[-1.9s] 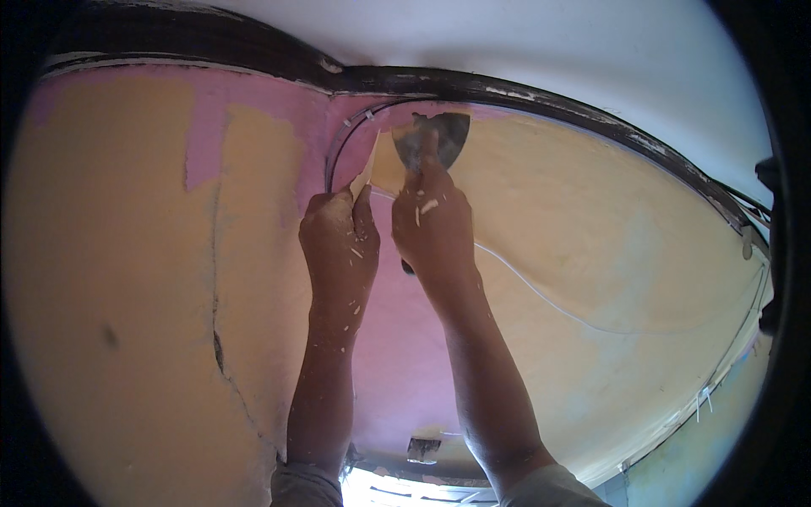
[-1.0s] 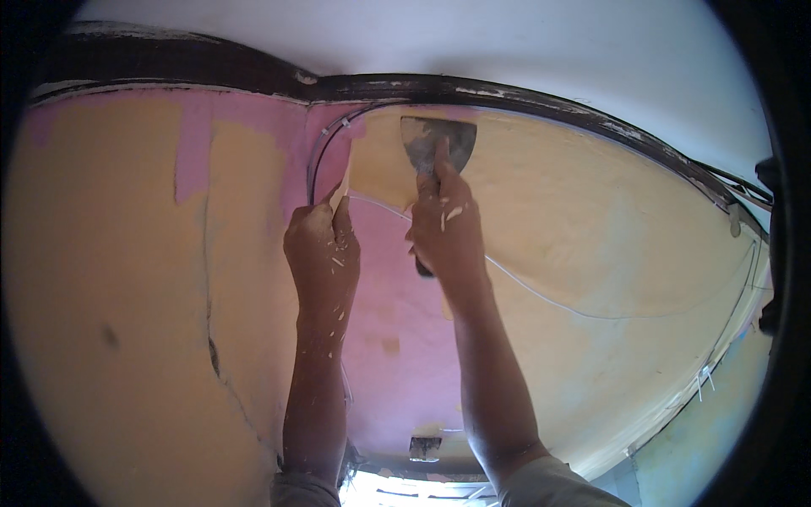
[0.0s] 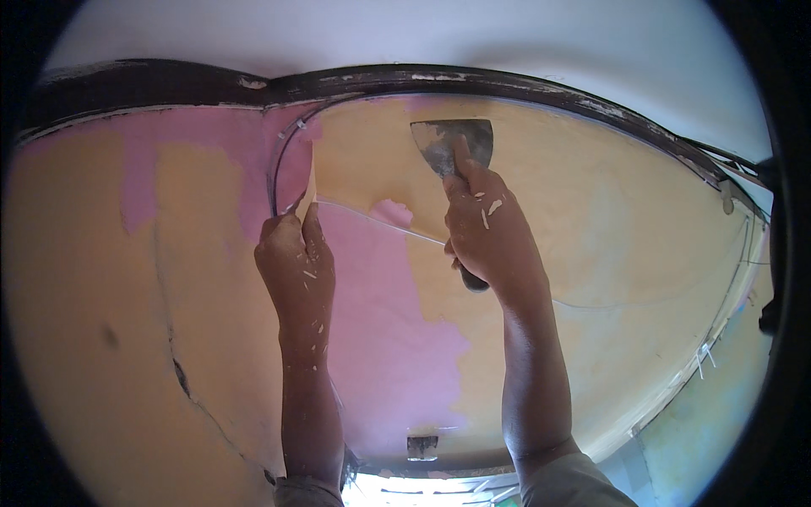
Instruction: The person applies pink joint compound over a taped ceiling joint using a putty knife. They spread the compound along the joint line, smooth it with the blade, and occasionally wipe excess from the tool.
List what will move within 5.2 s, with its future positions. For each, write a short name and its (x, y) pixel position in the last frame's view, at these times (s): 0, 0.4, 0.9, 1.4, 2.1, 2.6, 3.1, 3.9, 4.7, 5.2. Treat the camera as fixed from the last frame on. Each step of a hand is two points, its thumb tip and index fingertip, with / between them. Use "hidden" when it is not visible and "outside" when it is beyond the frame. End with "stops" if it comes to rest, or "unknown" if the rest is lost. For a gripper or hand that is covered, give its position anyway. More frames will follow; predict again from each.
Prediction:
putty knife with black and red handle: (455, 170) (445, 160) (450, 157) (457, 156) (372, 183) (341, 165) (347, 164) (358, 157) (346, 166) (352, 179)
peeled paint strip, pink with tan back: (309, 189) (312, 188) (312, 188) (300, 187) (296, 184) (286, 183) (292, 190) (300, 196) (295, 192) (293, 195)
left hand: (313, 213)/(310, 220) (314, 218)/(311, 211) (315, 214)/(310, 204) (303, 210)/(299, 220) (301, 213)/(301, 218) (287, 217)/(286, 221) (297, 221)/(298, 230) (305, 228)/(303, 220) (302, 222)/(302, 226) (296, 229)/(299, 234)
right hand: (455, 187)/(460, 149) (443, 186)/(451, 131) (450, 184)/(454, 138) (455, 176)/(462, 138) (370, 225)/(376, 165) (333, 206)/(340, 145) (338, 181)/(347, 137) (354, 177)/(362, 136) (348, 186)/(353, 143) (351, 194)/(354, 148)

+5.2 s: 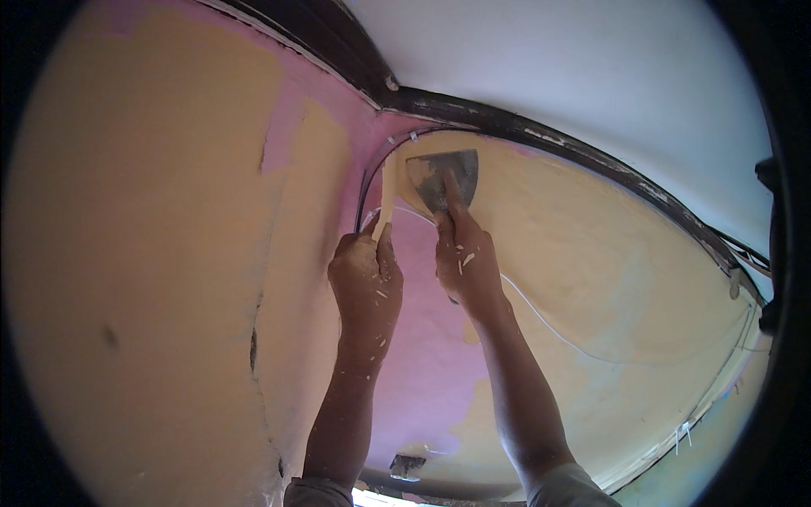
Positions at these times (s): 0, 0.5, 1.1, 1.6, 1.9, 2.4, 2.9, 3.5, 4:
putty knife with black and red handle: (444, 199) (428, 193) (444, 200) (442, 195) (435, 193) (439, 185) (442, 181) (421, 167) (424, 194)
peeled paint strip, pink with tan back: (387, 198) (389, 202) (402, 190) (400, 188) (398, 187) (394, 189) (408, 190) (426, 200) (391, 247)
left hand: (383, 230)/(380, 236) (388, 236)/(384, 230) (400, 246)/(399, 213) (404, 245)/(402, 210) (402, 243)/(400, 210) (397, 245)/(395, 216) (414, 251)/(414, 212) (427, 263)/(431, 228) (404, 316)/(402, 296)
right hand: (440, 213)/(450, 172) (426, 220)/(432, 172) (451, 226)/(442, 182) (448, 219)/(425, 180) (440, 216)/(421, 185) (457, 211)/(431, 179) (454, 215)/(440, 194) (446, 220)/(444, 211) (445, 218)/(419, 178)

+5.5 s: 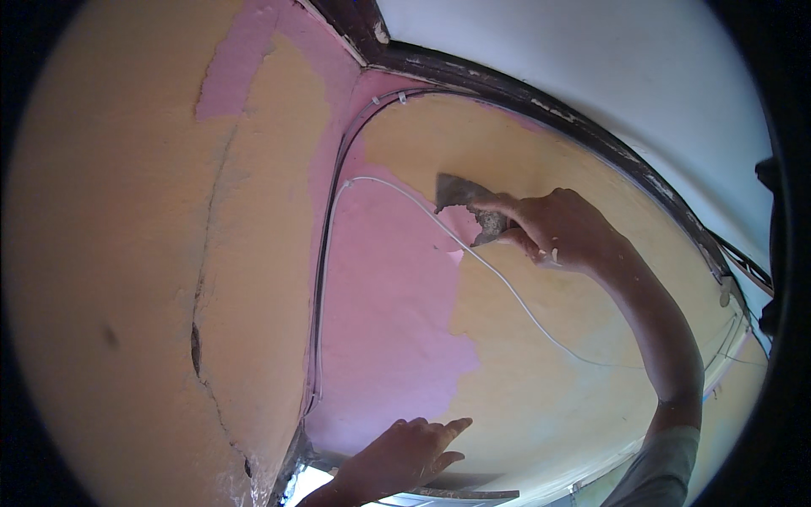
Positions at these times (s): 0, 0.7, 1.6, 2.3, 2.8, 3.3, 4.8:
putty knife with black and red handle: (490, 218) (461, 179) (443, 177) (493, 232) (522, 315) (507, 284) (479, 325)
left hand: (458, 457)/(463, 420) (451, 462)/(459, 423) (441, 481)/(455, 439) (442, 432)/(445, 384) (437, 426)/(443, 382) (441, 403)/(444, 354) (471, 337)/(488, 330)
right hand: (513, 239)/(489, 204) (487, 179)/(452, 159) (479, 171)/(432, 160) (522, 236)/(483, 215) (546, 326)/(518, 295) (530, 291)/(496, 267) (487, 344)/(486, 307)

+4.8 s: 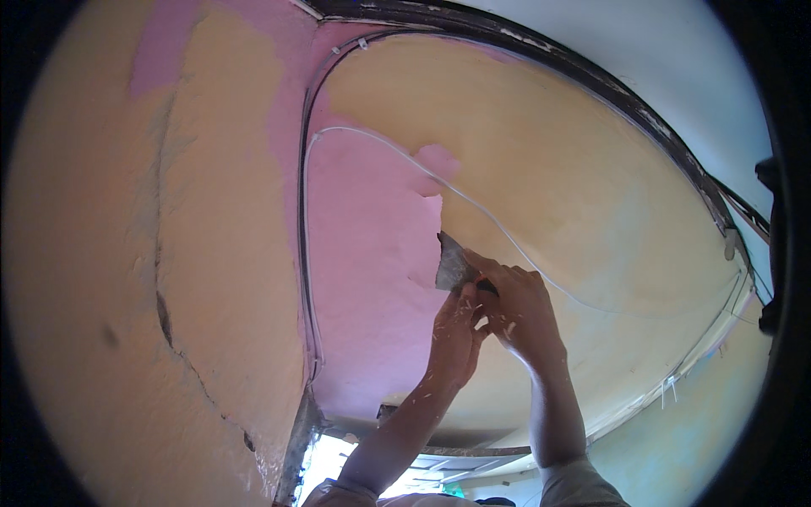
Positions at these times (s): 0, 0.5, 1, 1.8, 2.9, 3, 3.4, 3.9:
putty knife with black and red handle: (471, 275) (491, 266) (428, 263) (486, 233) (403, 193) (409, 195) (393, 178) (450, 322)
long pink paint sheet: (427, 243) (427, 243) (400, 233) (408, 234) (422, 368) (420, 370) (422, 385) (386, 439)
curled pink paint flake: (428, 167) (428, 167) (428, 167) (428, 167) (394, 161) (398, 162) (390, 144) (415, 324)
left hand: (464, 288)/(483, 279) (476, 270)/(498, 267) (411, 264)/(424, 249) (408, 303)/(431, 298) (410, 388)/(412, 395) (406, 391)/(408, 397) (414, 398)/(408, 402) (393, 361)/(382, 339)
right hand: (481, 295)/(477, 255) (525, 293)/(533, 289) (449, 275)/(450, 268) (518, 246)/(523, 243) (455, 209)/(459, 204) (457, 210)/(463, 205) (443, 199)/(447, 191) (490, 324)/(488, 311)

